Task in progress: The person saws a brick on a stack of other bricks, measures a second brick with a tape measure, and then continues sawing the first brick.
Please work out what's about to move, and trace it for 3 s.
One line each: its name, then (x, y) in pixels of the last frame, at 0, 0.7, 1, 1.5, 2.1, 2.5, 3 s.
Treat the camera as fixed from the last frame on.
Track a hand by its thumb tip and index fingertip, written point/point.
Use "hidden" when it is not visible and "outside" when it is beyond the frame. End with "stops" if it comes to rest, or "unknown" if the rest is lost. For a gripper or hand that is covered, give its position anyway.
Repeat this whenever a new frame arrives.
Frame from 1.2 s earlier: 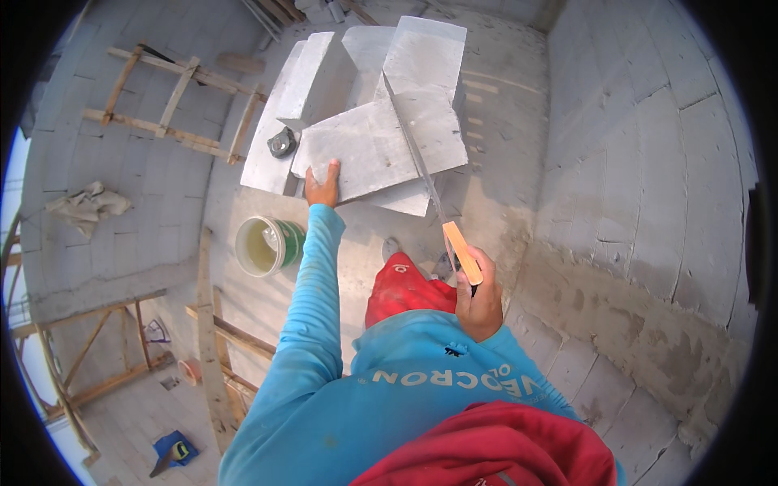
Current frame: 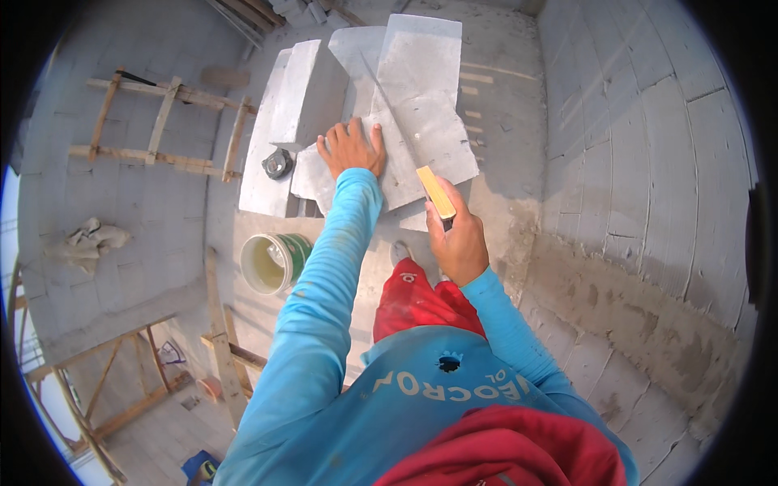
hand saw with yellow-orange handle: (412, 154) (413, 173) (404, 143) (407, 153) (422, 181) (415, 168) (413, 157)
right hand: (430, 222)/(444, 188) (433, 221)/(444, 188) (426, 187)/(435, 160) (432, 205)/(440, 175) (437, 230)/(448, 198) (435, 216)/(446, 184) (437, 214)/(445, 180)

